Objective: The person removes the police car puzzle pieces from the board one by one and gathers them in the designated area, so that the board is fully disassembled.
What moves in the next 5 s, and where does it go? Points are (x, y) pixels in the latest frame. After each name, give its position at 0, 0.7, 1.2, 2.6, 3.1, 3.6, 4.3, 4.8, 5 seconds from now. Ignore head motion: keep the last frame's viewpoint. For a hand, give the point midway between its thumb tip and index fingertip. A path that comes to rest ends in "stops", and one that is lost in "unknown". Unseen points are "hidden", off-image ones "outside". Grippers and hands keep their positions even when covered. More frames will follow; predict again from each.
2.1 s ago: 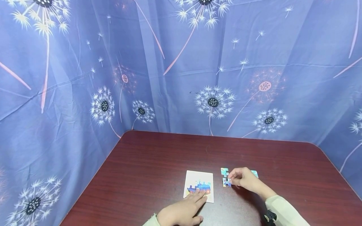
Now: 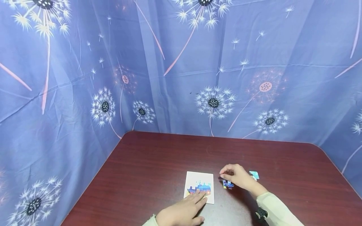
blue and white center puzzle piece: (200, 186) (200, 186) (200, 186) (199, 186) (201, 185) (208, 179) (229, 178) (241, 184) (242, 185)
right hand: (222, 175) (204, 178) (202, 183) (203, 182) (203, 180) (211, 174) (232, 174) (243, 178) (243, 180)

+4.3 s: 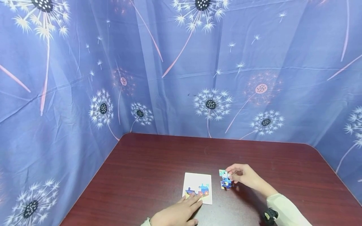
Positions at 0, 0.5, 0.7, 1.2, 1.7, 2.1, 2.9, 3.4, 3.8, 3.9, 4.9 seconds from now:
blue and white center puzzle piece: (227, 178) (238, 184) stops
right hand: (229, 174) (240, 178) (241, 180) (241, 181) (240, 182) (241, 182) (232, 174) (217, 172) (209, 177) (208, 179) (206, 187)

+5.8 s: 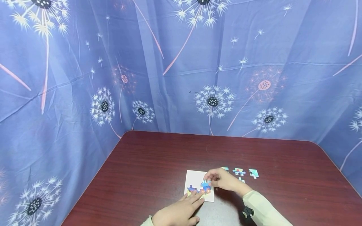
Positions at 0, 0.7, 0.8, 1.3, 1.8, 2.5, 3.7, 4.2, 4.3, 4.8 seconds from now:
light blue car-rear puzzle piece: (206, 185) (212, 179) (215, 179) (229, 174) (247, 177) (257, 185) stops
right hand: (208, 182) (215, 177) (217, 176) (231, 171) (249, 174) (260, 182) (259, 182) (256, 178) (254, 177) (234, 170)

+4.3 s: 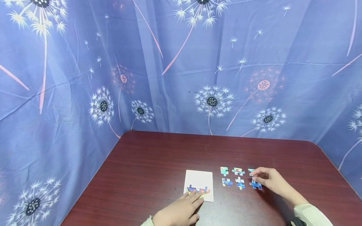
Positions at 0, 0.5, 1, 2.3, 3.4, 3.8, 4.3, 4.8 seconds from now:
purple and yellow corner puzzle piece: (191, 190) (191, 190) (191, 190) (191, 190) (191, 189) (191, 186) (202, 178) (214, 179)
right hand: (253, 176) (233, 170) (211, 171) (194, 186) (193, 187) (194, 182) (204, 174) (217, 175)

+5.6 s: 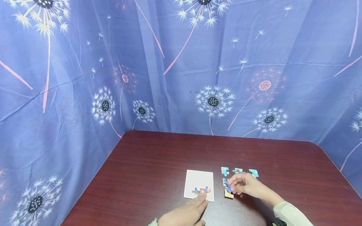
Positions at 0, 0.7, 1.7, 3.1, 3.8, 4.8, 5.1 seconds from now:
left hand: (208, 212) (208, 212) (207, 213) (214, 217) stops
right hand: (232, 188) (231, 191) (228, 183) (200, 187) (200, 190) (201, 186) (204, 183)

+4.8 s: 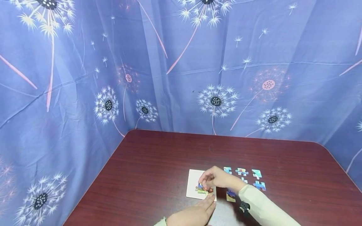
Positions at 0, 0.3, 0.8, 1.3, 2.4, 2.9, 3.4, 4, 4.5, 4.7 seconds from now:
multicolored yellow-edged puzzle piece: (202, 189) (204, 186) (215, 183) (233, 186) (246, 198) stops
left hand: (217, 215) (217, 216) (217, 215) (218, 216) (218, 217) (218, 216) (215, 213) (204, 196) (194, 183) (193, 182)
right hand: (204, 185) (206, 182) (216, 179) (235, 182) (249, 194) (248, 193) (247, 190) (236, 183) (219, 182) (214, 184)

